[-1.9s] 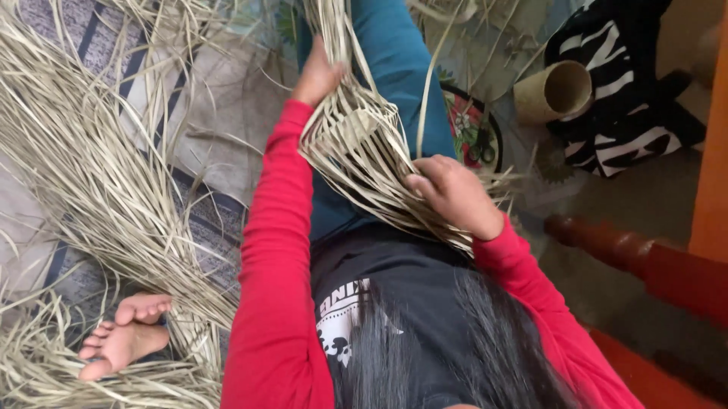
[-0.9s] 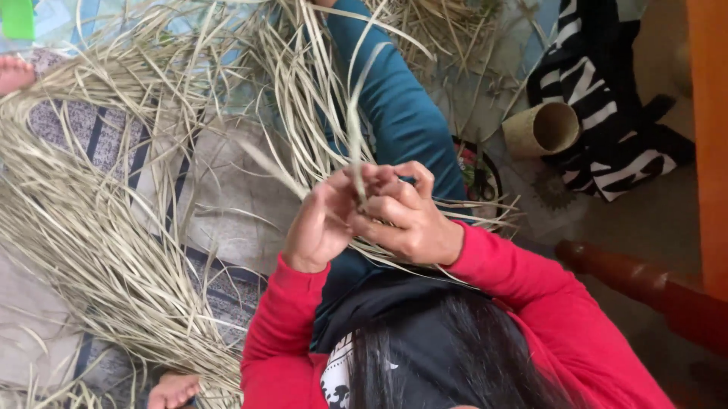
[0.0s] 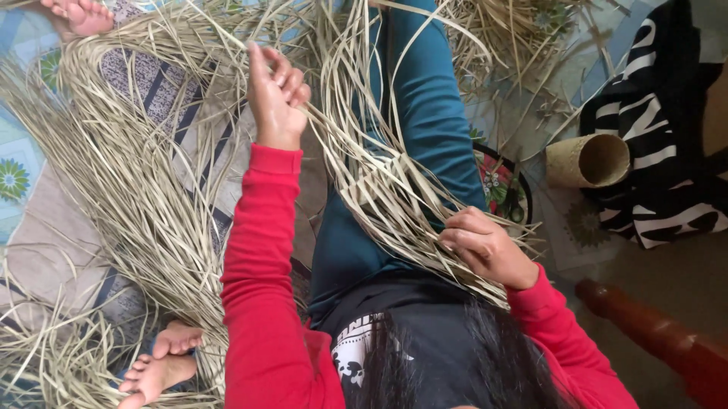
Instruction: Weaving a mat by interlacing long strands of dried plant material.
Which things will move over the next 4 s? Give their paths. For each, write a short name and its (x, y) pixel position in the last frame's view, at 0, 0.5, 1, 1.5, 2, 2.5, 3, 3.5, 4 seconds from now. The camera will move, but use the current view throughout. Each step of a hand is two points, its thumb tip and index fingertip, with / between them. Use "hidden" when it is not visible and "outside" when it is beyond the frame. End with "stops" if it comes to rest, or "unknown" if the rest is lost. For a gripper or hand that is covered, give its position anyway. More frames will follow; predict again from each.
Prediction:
partly woven straw mat: (375, 177) (373, 174) (373, 174) (364, 179) (352, 198) (353, 200) (355, 200) (366, 179) (363, 190)
single long dried straw strand: (341, 136) (322, 107) (386, 95) (359, 155) (349, 182) (352, 185) hidden hidden hidden
left hand: (249, 46)/(272, 59) outside/(216, 0) unknown
right hand: (451, 246)/(441, 240) (481, 220)/(466, 208) (411, 112)/(406, 112) (371, 156)/(370, 153) (366, 175)/(374, 169) (372, 173)/(376, 166) (341, 190)/(354, 185) (361, 200)/(358, 198) (348, 186)/(362, 188)

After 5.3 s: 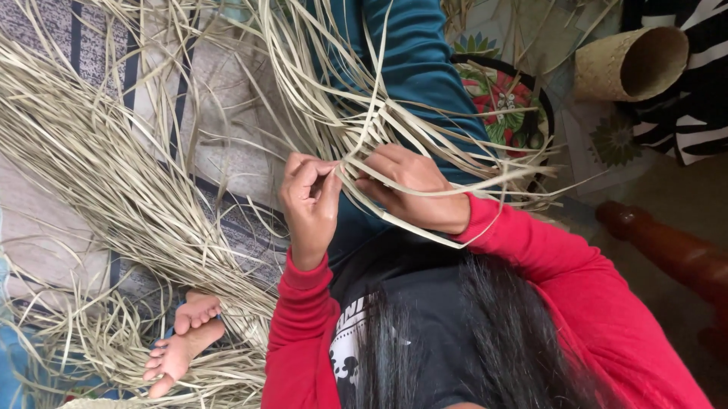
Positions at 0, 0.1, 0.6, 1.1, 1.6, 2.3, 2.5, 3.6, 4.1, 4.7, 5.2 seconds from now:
partly woven straw mat: (362, 136) (363, 137) (364, 138) (367, 141) (367, 142) (368, 149) (368, 160) (378, 160) (379, 142) (379, 140) (384, 159)
left hand: (337, 169)/(338, 173) (337, 169)/(340, 173) (341, 170)/(344, 166) (343, 164)/(347, 164) (348, 170)/(349, 169) (358, 170)/(353, 180) (362, 172)/(357, 188) (369, 171)/(370, 184) (357, 168)/(361, 165) (364, 160)/(362, 173) (374, 173)/(375, 174)
right hand: (358, 181)/(367, 176) (359, 181)/(365, 171) (352, 184)/(350, 176) (389, 169)/(386, 178) (360, 182)/(378, 183) (360, 171)/(364, 170) (360, 157)/(368, 156) (361, 162)/(361, 151) (376, 188)/(377, 185) (374, 178)/(392, 174) (359, 157)/(382, 156)

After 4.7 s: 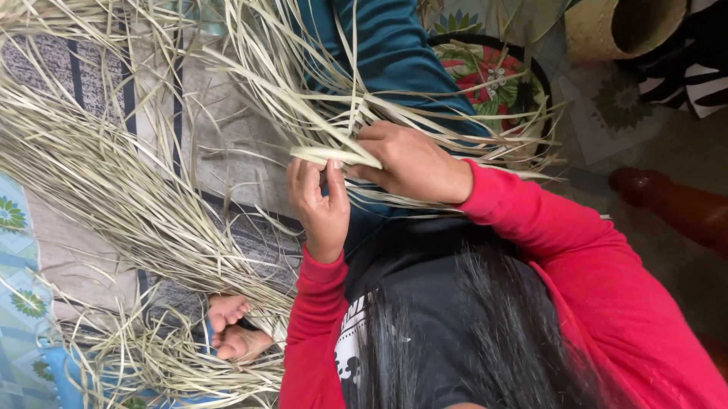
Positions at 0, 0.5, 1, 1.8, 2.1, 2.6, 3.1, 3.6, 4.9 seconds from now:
partly woven straw mat: (350, 134) (358, 152) (365, 162) (347, 130) (352, 133) (359, 141) (349, 161) (343, 150) (365, 151)
left hand: (336, 156)/(338, 170) (354, 167)/(356, 168) (350, 165)/(352, 168) (336, 149)/(326, 149) (347, 155)/(338, 156) (343, 157)/(342, 152) (341, 156)/(335, 149) (332, 155)/(341, 146) (356, 155)/(357, 156)
right hand: (352, 173)/(369, 167) (327, 154)/(350, 151) (313, 154)/(330, 147) (355, 156)/(362, 148) (349, 157)/(359, 153) (351, 111)/(355, 103) (322, 145)/(342, 142) (344, 156)/(365, 157) (351, 186)/(370, 186)

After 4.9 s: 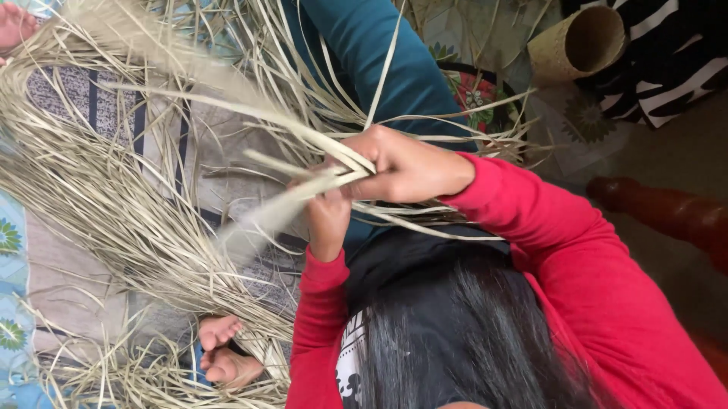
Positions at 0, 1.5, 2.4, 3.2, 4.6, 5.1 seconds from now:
partly woven straw mat: (353, 170) (366, 177) (385, 180) (364, 180) (336, 154) (345, 144)
left hand: (346, 177)/(347, 177) (343, 164)/(346, 163) (366, 167)/(366, 160) (187, 121)/(197, 117) (314, 191)/(318, 182) (321, 195)/(320, 192)
right hand: (338, 200)/(356, 199) (372, 157)/(369, 148) (377, 174)/(373, 170) (477, 186)/(497, 136) (333, 195)/(335, 196) (301, 197)/(290, 196)

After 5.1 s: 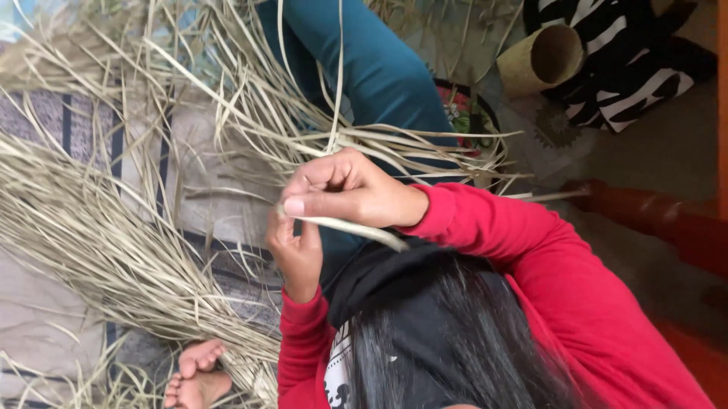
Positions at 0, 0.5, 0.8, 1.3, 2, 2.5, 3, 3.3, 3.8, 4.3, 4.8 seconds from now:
partly woven straw mat: (332, 153) (324, 166) (318, 171) (310, 188) (317, 176) (308, 193) (318, 184) (327, 177) (322, 196) (308, 198) (321, 194)
left hand: (309, 205)/(308, 202) (277, 215)/(281, 211) (278, 212)/(279, 212) (285, 219)/(290, 220) (205, 109)/(201, 104) (205, 133)/(205, 127) (318, 180)/(304, 172) (327, 160)/(304, 172) (313, 178)/(302, 185) (322, 184)/(309, 188) (330, 180)/(324, 180)
right hand: (293, 207)/(281, 207) (316, 239)/(307, 236) (343, 203)/(326, 197) (519, 102)/(508, 133) (404, 228)/(393, 161) (399, 210)/(382, 171) (388, 220)/(368, 181) (394, 222)/(370, 187) (403, 231)/(383, 186) (288, 178)/(297, 177) (302, 182)/(307, 175)

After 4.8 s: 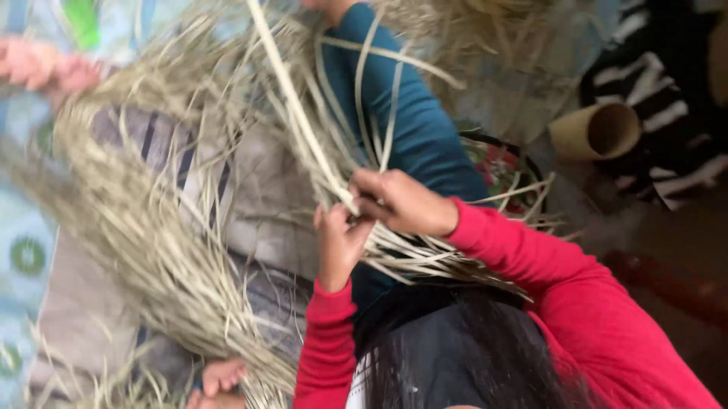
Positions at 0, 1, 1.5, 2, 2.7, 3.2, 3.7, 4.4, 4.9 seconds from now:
partly woven straw mat: (370, 222) (377, 223) (378, 229) (375, 231) (381, 226) (385, 225) (393, 234) (375, 230) (385, 237)
left hand: (378, 213)/(372, 212) (371, 216)/(366, 226) (378, 221)/(372, 231) (386, 224)/(378, 231) (371, 213)/(370, 216) (374, 214)/(370, 213) (393, 220)/(382, 227) (390, 221)/(377, 223) (375, 218)/(377, 213)
right hand: (359, 206)/(364, 201) (390, 220)/(396, 220) (378, 212)/(391, 222) (368, 209)/(378, 202) (393, 222)/(397, 215) (401, 212)/(400, 204) (399, 217)/(400, 212) (360, 199)/(365, 199) (405, 224)/(407, 215)

